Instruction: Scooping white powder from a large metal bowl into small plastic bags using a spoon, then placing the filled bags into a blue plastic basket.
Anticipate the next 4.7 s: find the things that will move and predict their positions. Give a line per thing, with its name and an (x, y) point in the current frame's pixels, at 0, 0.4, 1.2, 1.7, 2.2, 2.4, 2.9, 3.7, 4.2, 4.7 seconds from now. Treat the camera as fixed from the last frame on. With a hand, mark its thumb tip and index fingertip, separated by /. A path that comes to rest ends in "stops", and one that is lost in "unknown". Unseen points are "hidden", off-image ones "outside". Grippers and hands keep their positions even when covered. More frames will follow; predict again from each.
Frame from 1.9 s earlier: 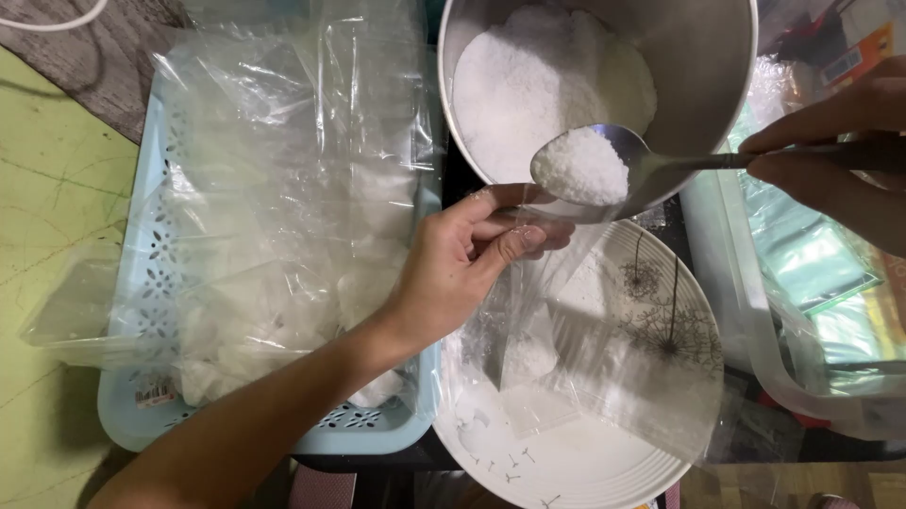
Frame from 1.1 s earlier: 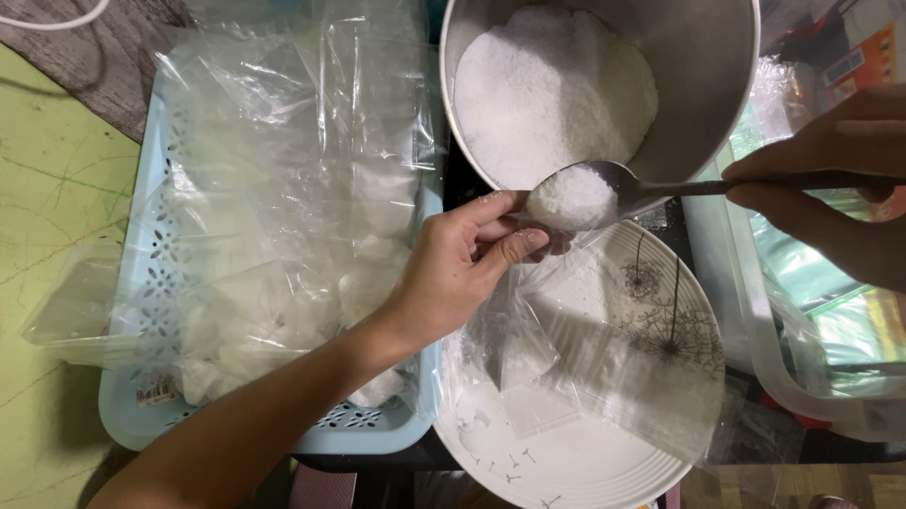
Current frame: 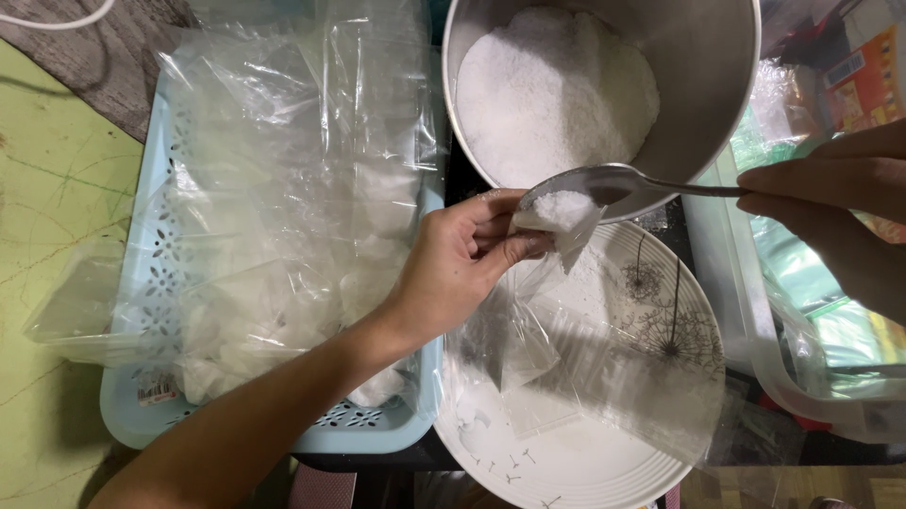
metal spoon: (679, 188) (688, 183) (649, 136) (624, 180) stops
small clear plastic bag: (535, 297) (536, 297) (542, 297) (544, 300) (548, 298) (555, 299) (538, 288) (615, 244) (607, 253) (620, 222)
left hand: (537, 244)/(545, 200) (539, 246)/(546, 201) (547, 253)/(567, 207) (551, 260)/(569, 211) (555, 262)/(568, 204) (557, 254)/(570, 206) (537, 236)/(558, 218) (570, 285)/(570, 284) (569, 311)/(574, 270) (525, 288)/(576, 203)
right hand: (754, 215)/(747, 174) (765, 210)/(754, 168) (687, 140)/(664, 142) (615, 228)/(591, 194) (617, 248)/(611, 226) (631, 247)/(628, 222) (564, 309)/(562, 269) (657, 226)/(694, 212) (625, 241)/(629, 229) (653, 231)/(642, 223)

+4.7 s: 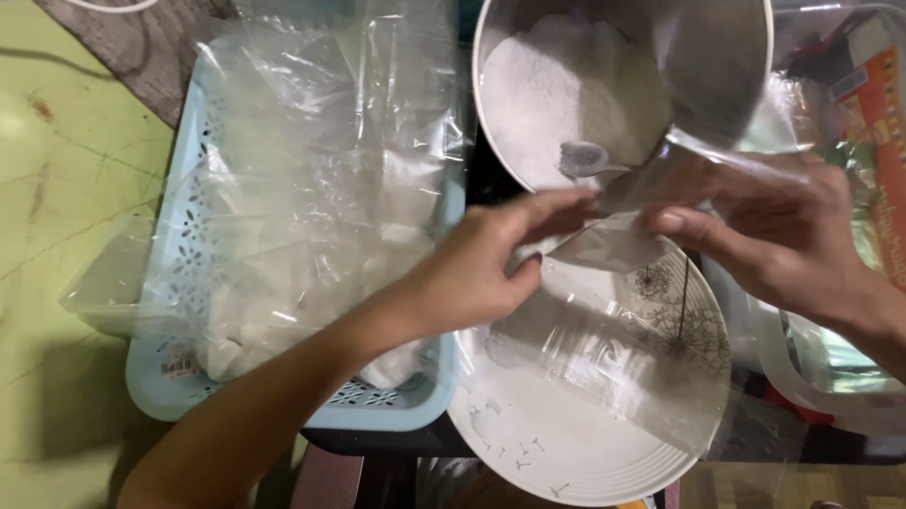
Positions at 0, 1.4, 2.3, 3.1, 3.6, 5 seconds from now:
small clear plastic bag: (634, 215) hidden (387, 274) stops
small clear plastic bag: hidden hidden hidden hidden (543, 262) (521, 226)
left hand: (542, 274)/(594, 193) (558, 263)/(573, 236) (522, 243)/(557, 208) (525, 226)/(522, 212) (541, 263)/(540, 266) (514, 199)/(542, 191)
right hand: (667, 221)/(657, 215) (572, 278)/(562, 264) (550, 261)/(554, 264) (540, 280)/(526, 250) (572, 302)/(569, 241) (559, 321)/(517, 293)

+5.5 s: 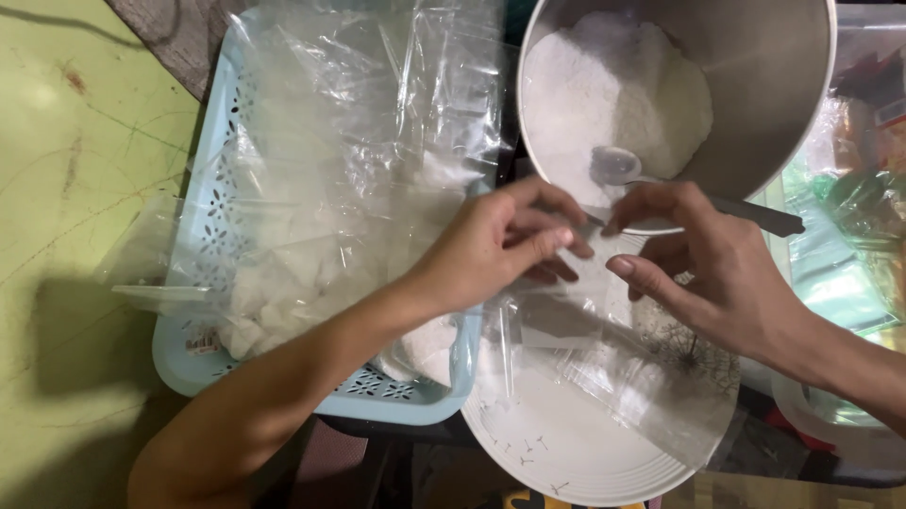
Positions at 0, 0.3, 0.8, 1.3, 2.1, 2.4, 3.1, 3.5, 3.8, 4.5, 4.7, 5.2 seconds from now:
metal spoon: (687, 191) (687, 191) (687, 191) (687, 191) (675, 171) (693, 56) (667, 149) (670, 154) (675, 151) (693, 161) (710, 178) (709, 214)
small clear plastic bag: (580, 269) (594, 291) (576, 297) (574, 305) (566, 314) stops
left hand: (567, 239)/(581, 225) (616, 304)/(638, 277) (598, 293)/(606, 263) (584, 299)/(599, 269) (596, 310)/(598, 279) (592, 309)/(595, 276) (597, 309)/(597, 281) (597, 308)/(597, 284) (596, 305)/(598, 282) (597, 302)/(595, 274) (595, 302)/(592, 274) (592, 301)/(571, 286)
right hand: (617, 269)/(629, 210) (630, 257)/(630, 254) (605, 269)/(605, 256) (604, 280)/(605, 260) (725, 162)/(733, 188) (745, 67)/(749, 74) (707, 143)/(716, 162) (692, 146)/(691, 146) (706, 148)/(702, 145) (716, 157)/(723, 151) (741, 173)/(747, 166) (725, 212)/(751, 198)

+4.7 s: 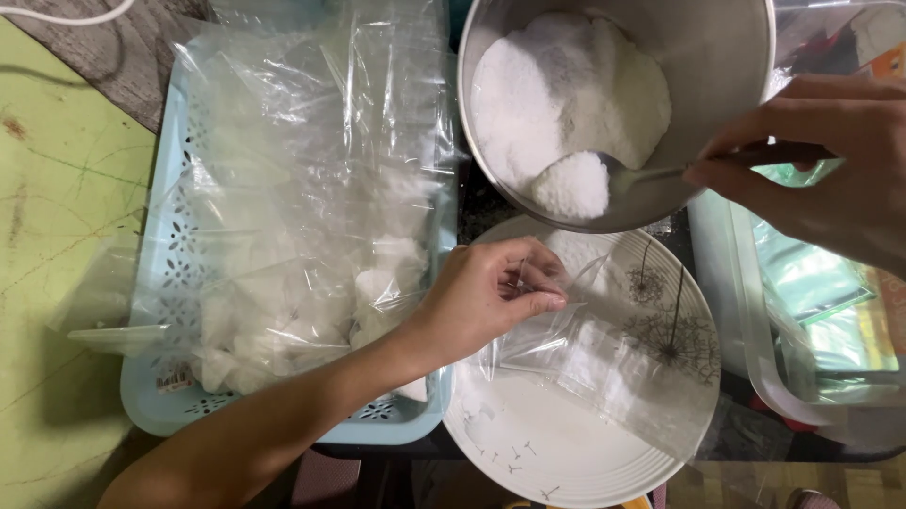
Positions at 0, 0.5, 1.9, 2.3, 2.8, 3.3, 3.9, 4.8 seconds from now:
metal spoon: (665, 171) (666, 208) (624, 155) (637, 165) (651, 165) (694, 209) (677, 226) (610, 155)
left hand: (565, 305)/(561, 276) (563, 304)/(541, 290) (566, 302)/(571, 275) (566, 303)/(574, 271) (565, 298)/(573, 271) (565, 297)/(543, 290) (572, 302)/(569, 268) (566, 301)/(572, 262)
right hand: (696, 164)/(701, 156) (683, 205)/(706, 189) (655, 153)/(646, 141) (666, 168)/(653, 152) (690, 165)/(672, 154) (732, 205)/(719, 189) (718, 235)/(710, 210) (627, 161)/(620, 145)

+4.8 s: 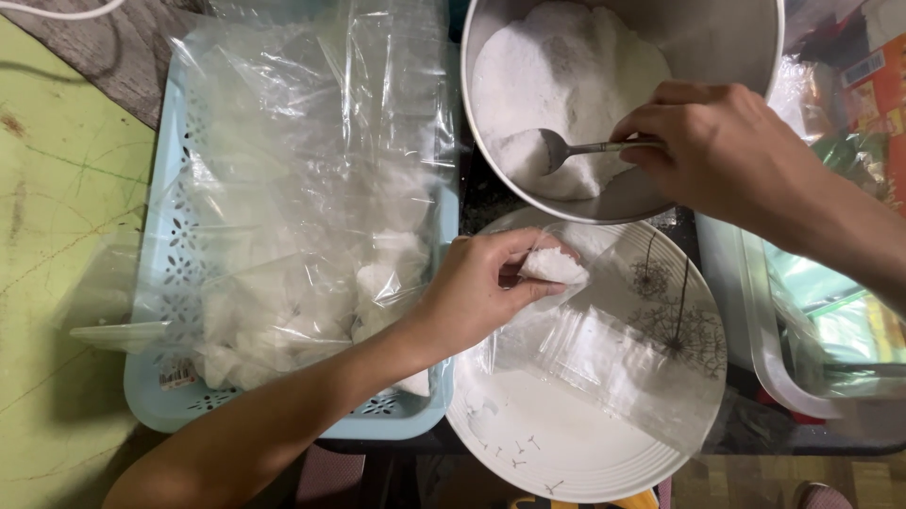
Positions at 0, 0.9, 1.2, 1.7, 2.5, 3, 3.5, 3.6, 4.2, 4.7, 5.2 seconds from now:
metal spoon: (612, 146) (632, 159) (641, 166) (691, 202) (695, 136) (623, 160) (637, 146) (646, 149) (710, 219) (675, 235) (641, 162)
right hand: (628, 151)/(622, 135) (674, 156)/(658, 149) (678, 163)/(666, 155) (723, 196)/(719, 179) (708, 123)/(716, 111) (642, 158)/(634, 144) (682, 142)/(668, 135) (694, 141)/(676, 137) (761, 210)/(733, 192) (714, 205)/(708, 203) (724, 149)/(660, 154)

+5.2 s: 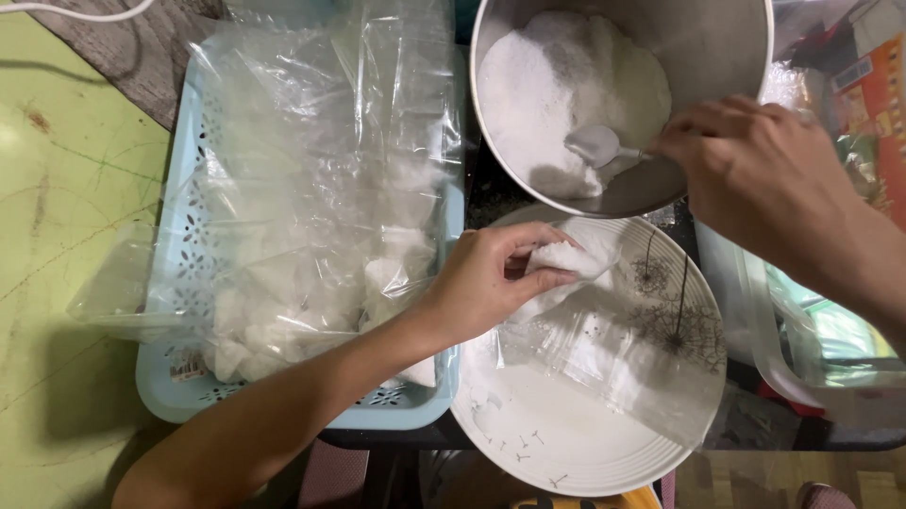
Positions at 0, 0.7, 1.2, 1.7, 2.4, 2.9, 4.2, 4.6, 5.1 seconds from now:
small clear plastic bag: (555, 283) (548, 285) (582, 265) (598, 246) (616, 229) (599, 241) hidden (396, 238) hidden
left hand: (572, 281)/(572, 243) (560, 243)/(575, 265) (557, 258)/(583, 258) (568, 283)/(582, 274) (573, 307)/(549, 299) (590, 329)/(589, 276) (245, 46)/(225, 21) (277, 74)/(260, 24) (341, 133)/(279, 29)
right hand: (719, 144)/(659, 150) (588, 271)/(596, 245) (631, 230)/(630, 220) (619, 242)/(623, 240) (682, 166)/(679, 171) (616, 235)/(623, 232) unknown

